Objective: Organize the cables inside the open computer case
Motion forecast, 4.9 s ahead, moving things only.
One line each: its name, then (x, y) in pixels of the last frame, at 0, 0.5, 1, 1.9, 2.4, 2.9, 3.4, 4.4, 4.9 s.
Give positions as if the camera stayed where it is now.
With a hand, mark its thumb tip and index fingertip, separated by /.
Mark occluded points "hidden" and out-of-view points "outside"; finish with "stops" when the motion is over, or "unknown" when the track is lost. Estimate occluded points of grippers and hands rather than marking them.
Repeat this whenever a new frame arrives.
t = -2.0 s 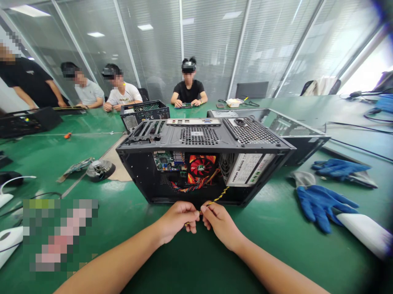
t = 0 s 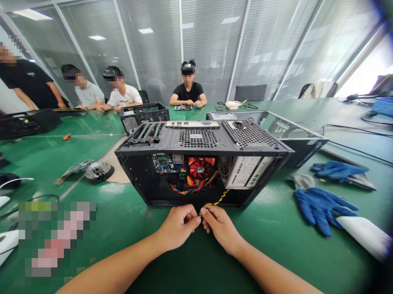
right hand: (200, 208)/(202, 220) (201, 206)/(200, 212) (201, 205)/(206, 216) (199, 207)/(206, 218) (200, 207)/(206, 220) (200, 207)/(206, 220) (202, 205)/(208, 219) (200, 206)/(204, 218) (198, 207)/(203, 218)

